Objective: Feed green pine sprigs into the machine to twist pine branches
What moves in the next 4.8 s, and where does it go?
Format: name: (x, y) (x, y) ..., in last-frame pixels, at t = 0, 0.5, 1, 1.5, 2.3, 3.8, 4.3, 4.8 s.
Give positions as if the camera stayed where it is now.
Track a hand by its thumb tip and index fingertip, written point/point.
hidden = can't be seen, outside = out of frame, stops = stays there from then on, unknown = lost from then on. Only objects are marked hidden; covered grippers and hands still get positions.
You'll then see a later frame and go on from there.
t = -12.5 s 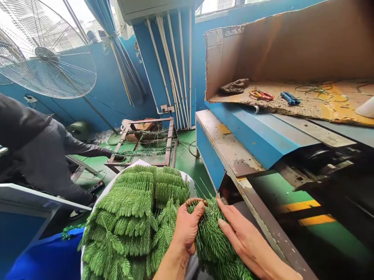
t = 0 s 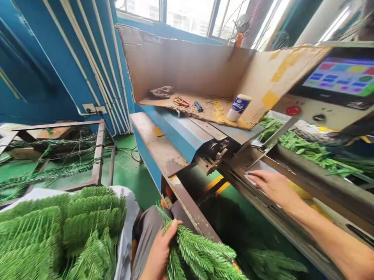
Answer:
bunch of green pine sprigs: (196, 253) (193, 243) (188, 240) (182, 250) (176, 248) hidden hidden (184, 246)
green pine sprig bundle: hidden hidden hidden (209, 239) (232, 166) (289, 192) stops
thin metal wire rod: (247, 177) (220, 156) hidden hidden hidden (239, 159) stops
thin metal wire rod: hidden hidden hidden hidden hidden hidden (309, 168) (318, 178)
left hand: (176, 220)/(181, 221) (174, 217)/(177, 217) (171, 214)/(175, 215) (175, 205)/(180, 203) (169, 230)/(180, 221) unknown
right hand: (252, 174)/(249, 176) (220, 161)/(220, 153) (213, 163)/(224, 151) (200, 219)/(193, 197) (232, 165)/(230, 151) (288, 165)/(286, 164) (313, 161)/(308, 161) (320, 169)/(315, 170)

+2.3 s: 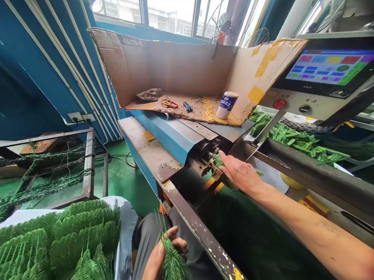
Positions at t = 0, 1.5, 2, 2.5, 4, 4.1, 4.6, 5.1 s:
bunch of green pine sprigs: (173, 261) hidden hidden (182, 255) (179, 259) (179, 258) (175, 251) (173, 247)
green pine sprig bundle: (225, 165) (282, 190) (282, 190) (282, 190) (282, 190) (282, 190) hidden hidden
thin metal wire rod: hidden hidden (300, 160) (309, 169) (329, 247) (286, 212) (218, 156) hidden
right hand: (224, 165)/(221, 151) (280, 159)/(278, 158) (303, 152)/(299, 153) (310, 160)/(306, 161) (337, 256)/(343, 262) (298, 224)/(293, 225) (222, 161)/(219, 162) (204, 163)/(216, 150)

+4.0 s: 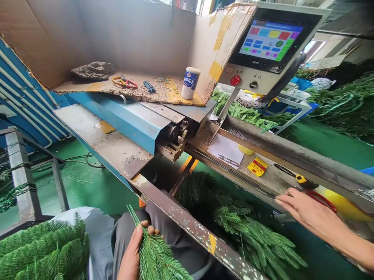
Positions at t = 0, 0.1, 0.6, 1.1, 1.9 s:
bunch of green pine sprigs: (158, 258) (158, 256) (152, 252) (150, 250) (179, 225)
thin metal wire rod: (270, 195) (243, 178) (186, 142) hidden hidden
left hand: (146, 227)/(145, 224) (146, 224)/(145, 221) (141, 226)/(140, 222) (136, 226)/(141, 223) (155, 208)/(157, 196)
right hand: (275, 201)/(278, 203) (252, 186)/(248, 187) (190, 145)/(188, 147) (172, 152)/(182, 135) (174, 222)/(159, 203)

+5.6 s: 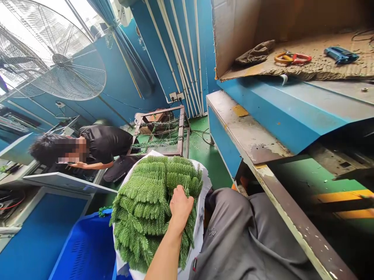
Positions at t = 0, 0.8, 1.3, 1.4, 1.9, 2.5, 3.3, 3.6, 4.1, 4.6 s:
bunch of green pine sprigs: (186, 229) (203, 193) (223, 202) (226, 204) (246, 213) (244, 217) (283, 236) (299, 252) (293, 252) (312, 244)
left hand: (188, 198)/(185, 191) (223, 182)/(224, 178) (232, 179)/(233, 178) unknown

